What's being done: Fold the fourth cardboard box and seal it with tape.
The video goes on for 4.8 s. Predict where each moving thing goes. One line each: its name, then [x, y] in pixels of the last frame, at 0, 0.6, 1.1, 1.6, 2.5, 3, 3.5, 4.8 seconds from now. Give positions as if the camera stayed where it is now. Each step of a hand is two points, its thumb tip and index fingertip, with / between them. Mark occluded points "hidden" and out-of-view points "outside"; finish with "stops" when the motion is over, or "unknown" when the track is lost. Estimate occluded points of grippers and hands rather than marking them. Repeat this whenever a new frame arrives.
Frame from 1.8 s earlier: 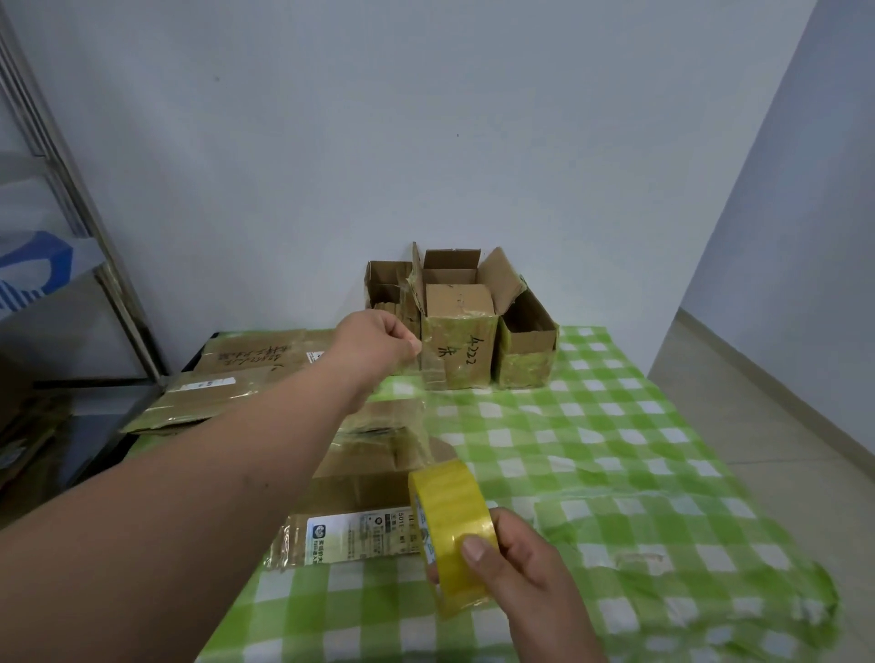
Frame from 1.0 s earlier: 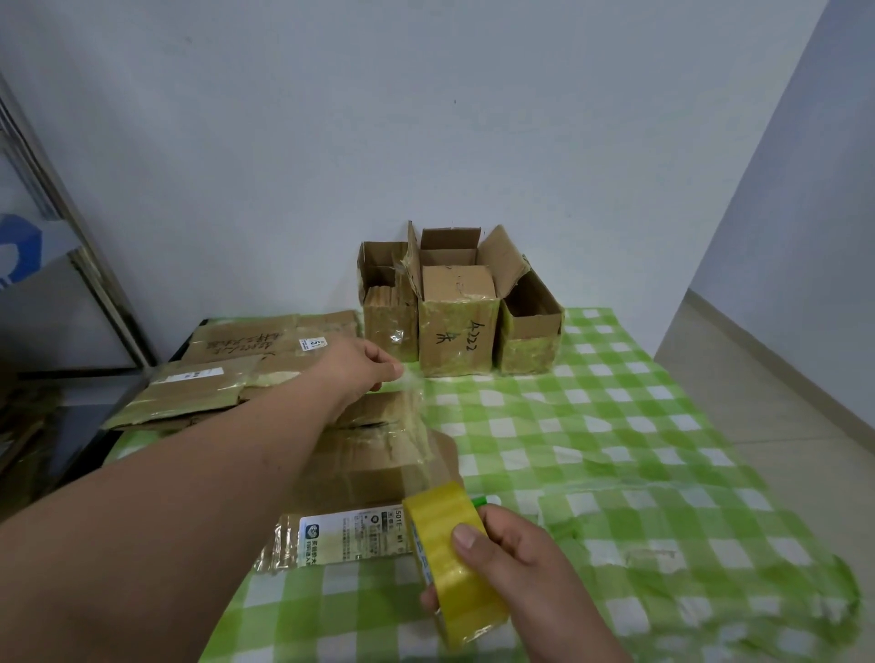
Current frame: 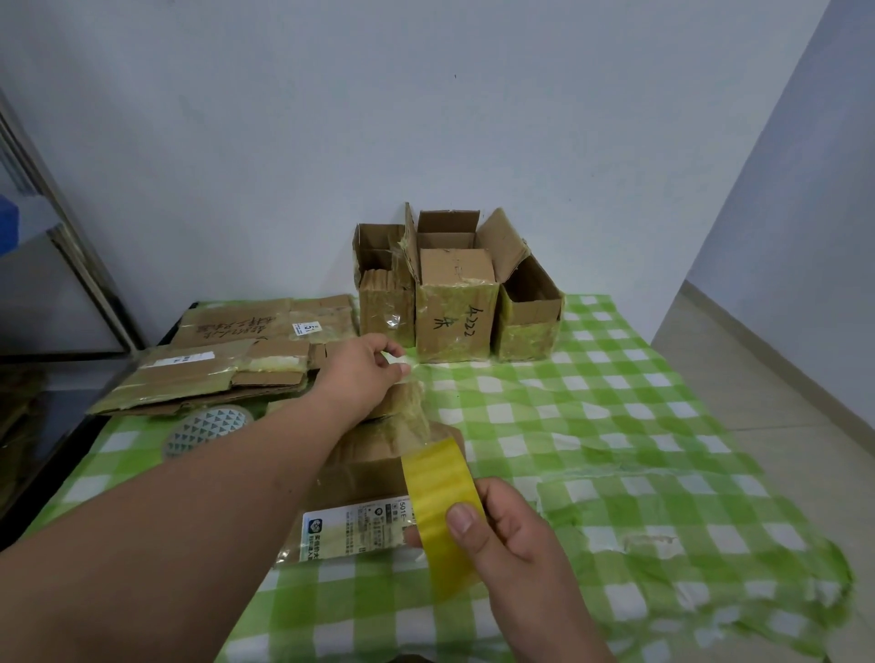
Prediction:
yellow packing tape roll: [446, 517] [460, 522] [460, 535] [464, 538] [459, 554] [458, 563] [457, 567] [387, 558]
small cardboard box with large printed label: [369, 465] [369, 465] [369, 465] [369, 465] [349, 505] [352, 501] [345, 494] [398, 424]
left hand: [407, 361]/[402, 354] [409, 360]/[403, 353] [412, 372]/[391, 341] [419, 384]/[402, 402] [405, 492]/[421, 409] [403, 475]/[432, 418] [400, 470]/[440, 432] [401, 479]/[402, 477]
right hand: [449, 508]/[432, 501] [463, 506]/[440, 510] [453, 516]/[435, 516] [462, 515]/[442, 515] [457, 510]/[436, 521] [459, 512]/[438, 522] [457, 506]/[438, 522] [377, 573]/[370, 534]

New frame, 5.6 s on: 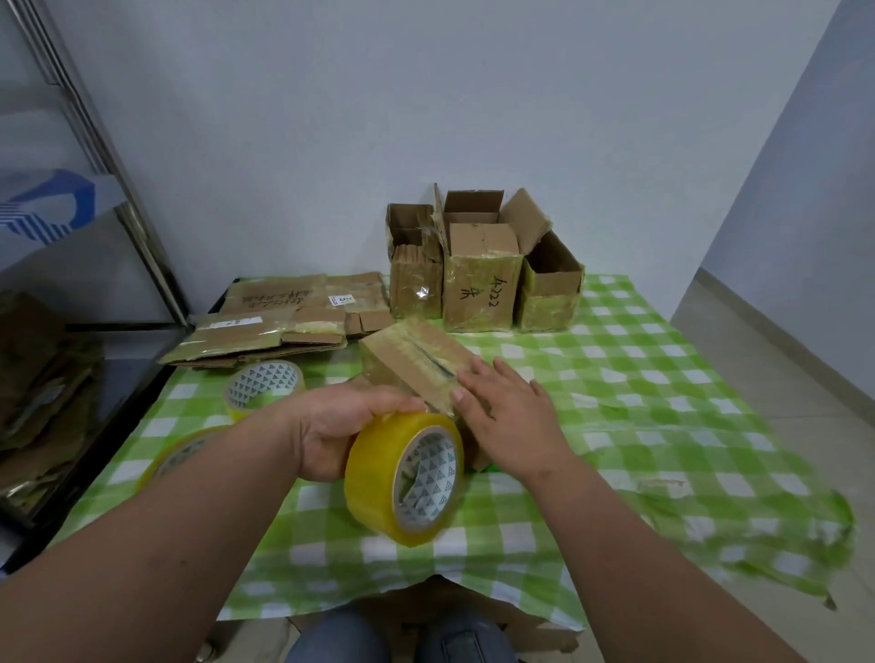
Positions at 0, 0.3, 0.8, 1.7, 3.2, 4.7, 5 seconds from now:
yellow packing tape roll: [405, 476] [395, 482] [371, 489] [381, 492] stops
green utility knife: [494, 468] [494, 468] [494, 468] [518, 493] [459, 443] [447, 443] [475, 475]
left hand: [426, 410]/[438, 418] [425, 414]/[431, 420] [404, 430]/[410, 441] [425, 424]/[414, 438] [400, 386]/[418, 422] [437, 452]/[429, 435] [431, 447]/[417, 450]
right hand: [456, 388]/[457, 363] [444, 399]/[456, 366] [446, 400]/[457, 367] [507, 467]/[506, 454] [463, 429]/[460, 412] [464, 439]/[459, 423] [502, 467]/[472, 441]

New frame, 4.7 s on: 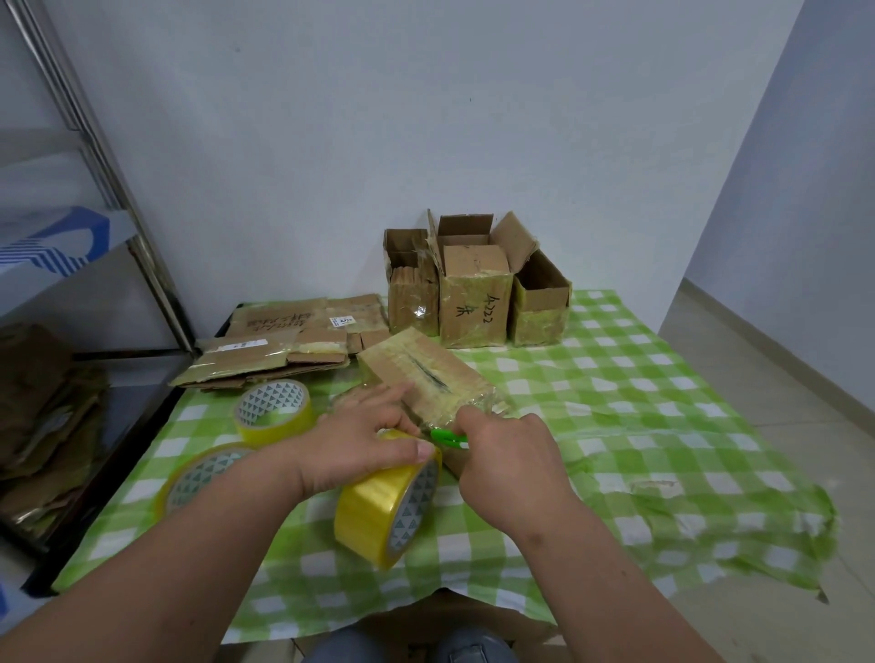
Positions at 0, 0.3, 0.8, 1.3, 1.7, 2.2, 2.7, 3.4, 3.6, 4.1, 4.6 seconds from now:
green utility knife: [448, 437] [473, 466] [531, 448] hidden hidden hidden [539, 463] stops
left hand: [440, 457]/[431, 443] [433, 452]/[420, 457] [435, 445]/[425, 447] [431, 445]/[428, 446] [428, 447]/[429, 445] [425, 453]/[428, 448] [421, 452]/[422, 445] [412, 472]/[412, 441] [412, 482]/[405, 429] [399, 429]/[383, 385] [383, 423]/[395, 426]
right hand: [464, 446]/[458, 431] [501, 471]/[471, 448] [549, 460]/[544, 439] [424, 421]/[437, 382] [422, 425]/[433, 392] [447, 410]/[447, 387] [434, 433]/[441, 391] [426, 440]/[422, 449] [426, 428]/[416, 441] [415, 403]/[406, 416] [406, 409]/[407, 411]

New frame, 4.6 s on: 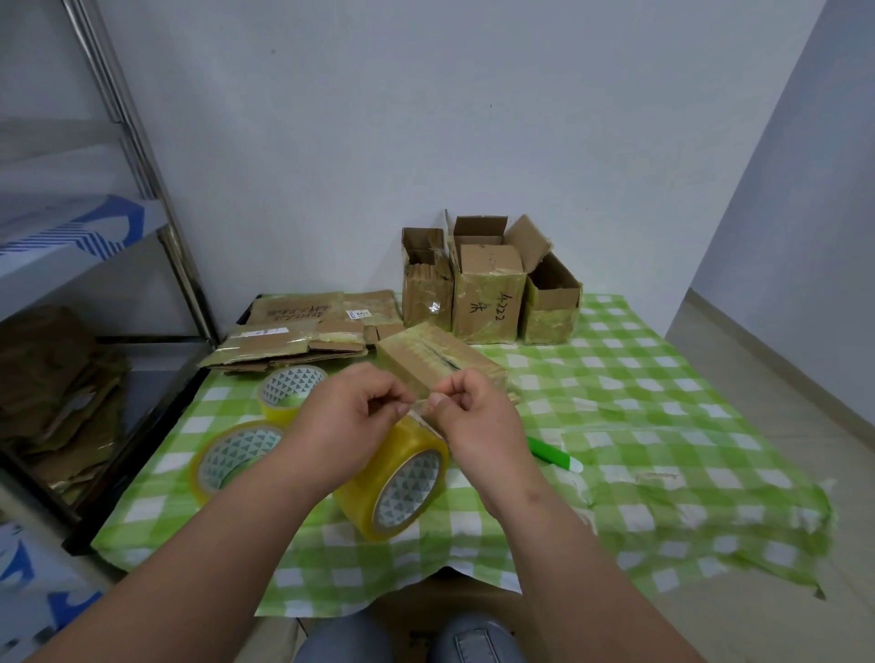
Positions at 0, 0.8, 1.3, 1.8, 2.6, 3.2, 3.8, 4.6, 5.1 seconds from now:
yellow packing tape roll: [394, 478] [478, 426] [594, 419] [604, 415] stops
small cardboard box with large printed label: [437, 365] [437, 365] [448, 374] [438, 389] [422, 397] [423, 397] stops
left hand: [404, 405]/[418, 406] [461, 357]/[469, 360] [478, 391]/[456, 352] [419, 405]/[434, 366] [382, 426]/[380, 407] [378, 427]/[392, 411] [409, 425]/[387, 417] [393, 422]/[395, 405] [418, 418]/[425, 396]
right hand: [427, 392]/[428, 393] [465, 399]/[512, 350] [556, 403]/[602, 375] [502, 399]/[488, 381] [450, 417]/[460, 381] [455, 415]/[457, 409] [446, 421]/[449, 396] [453, 415]/[449, 399] [439, 420]/[433, 393]

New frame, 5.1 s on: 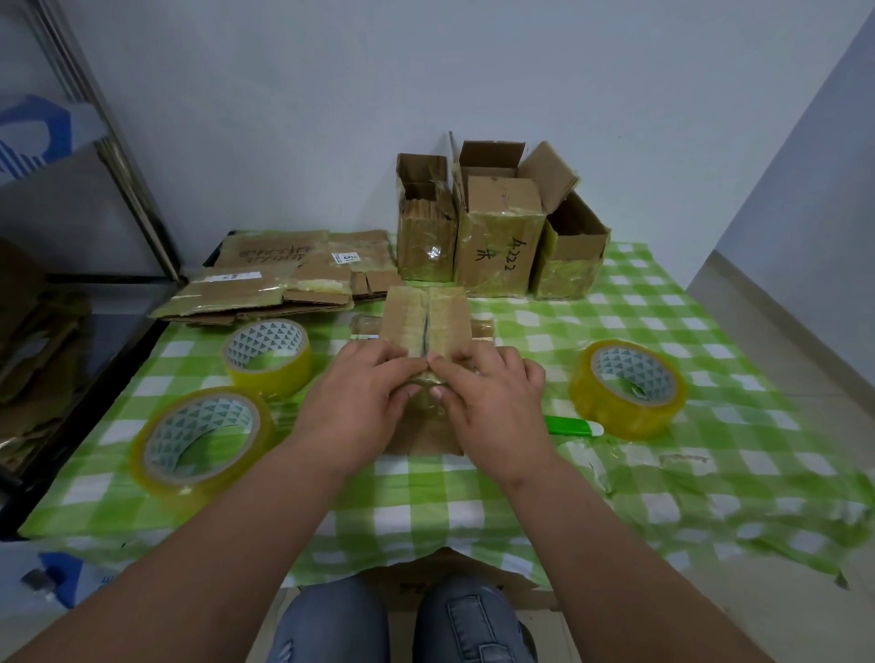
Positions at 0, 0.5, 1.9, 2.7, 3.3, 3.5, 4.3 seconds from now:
small cardboard box with large printed label: [425, 360] [427, 359] [419, 349] [440, 328] [446, 323] [448, 330] [496, 263]
left hand: [413, 386]/[422, 360] [419, 382]/[424, 359] [388, 363]/[376, 367] [392, 284]/[348, 206] [430, 294]/[453, 231] [434, 322]/[456, 282] [434, 290]/[434, 219]
right hand: [438, 388]/[431, 357] [433, 378]/[424, 361] [458, 379]/[450, 353] [462, 346]/[496, 304] [486, 302]/[498, 241] [487, 336]/[469, 295] [533, 308]/[553, 261]

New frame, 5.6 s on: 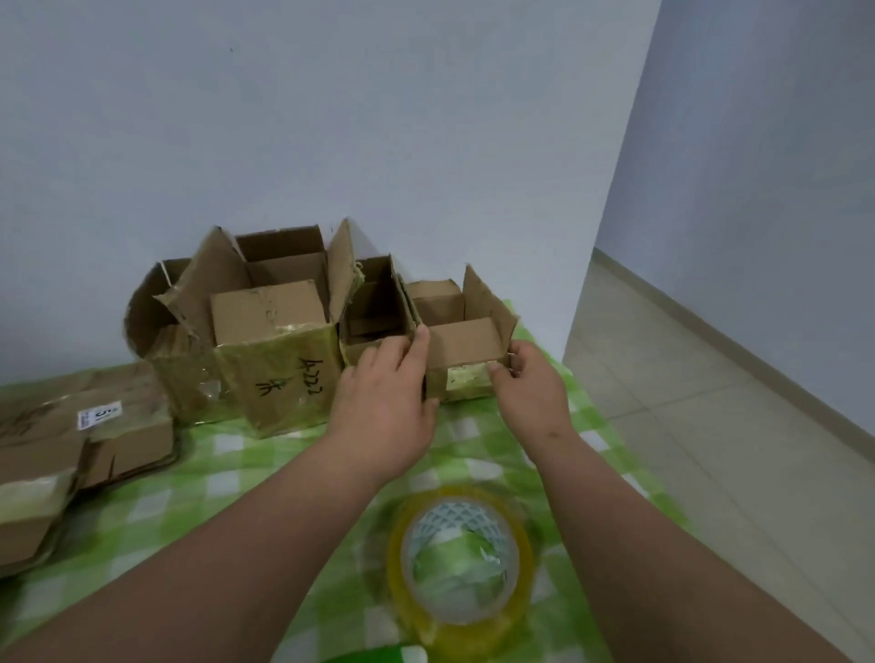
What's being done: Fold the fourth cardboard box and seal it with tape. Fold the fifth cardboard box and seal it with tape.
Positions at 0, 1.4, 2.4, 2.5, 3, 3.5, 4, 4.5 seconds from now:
small cardboard box with large printed label: [459, 342] [419, 349] stops
small cardboard box with narrow white label: [30, 489] [30, 489] outside outside outside [106, 519] [103, 623] outside
left hand: [439, 392]/[419, 314] [237, 479]/[245, 385] outside outside outside outside outside outside
right hand: [494, 363]/[494, 353] [381, 416]/[388, 341] outside outside outside [184, 622]/[179, 475] outside/[93, 649] outside

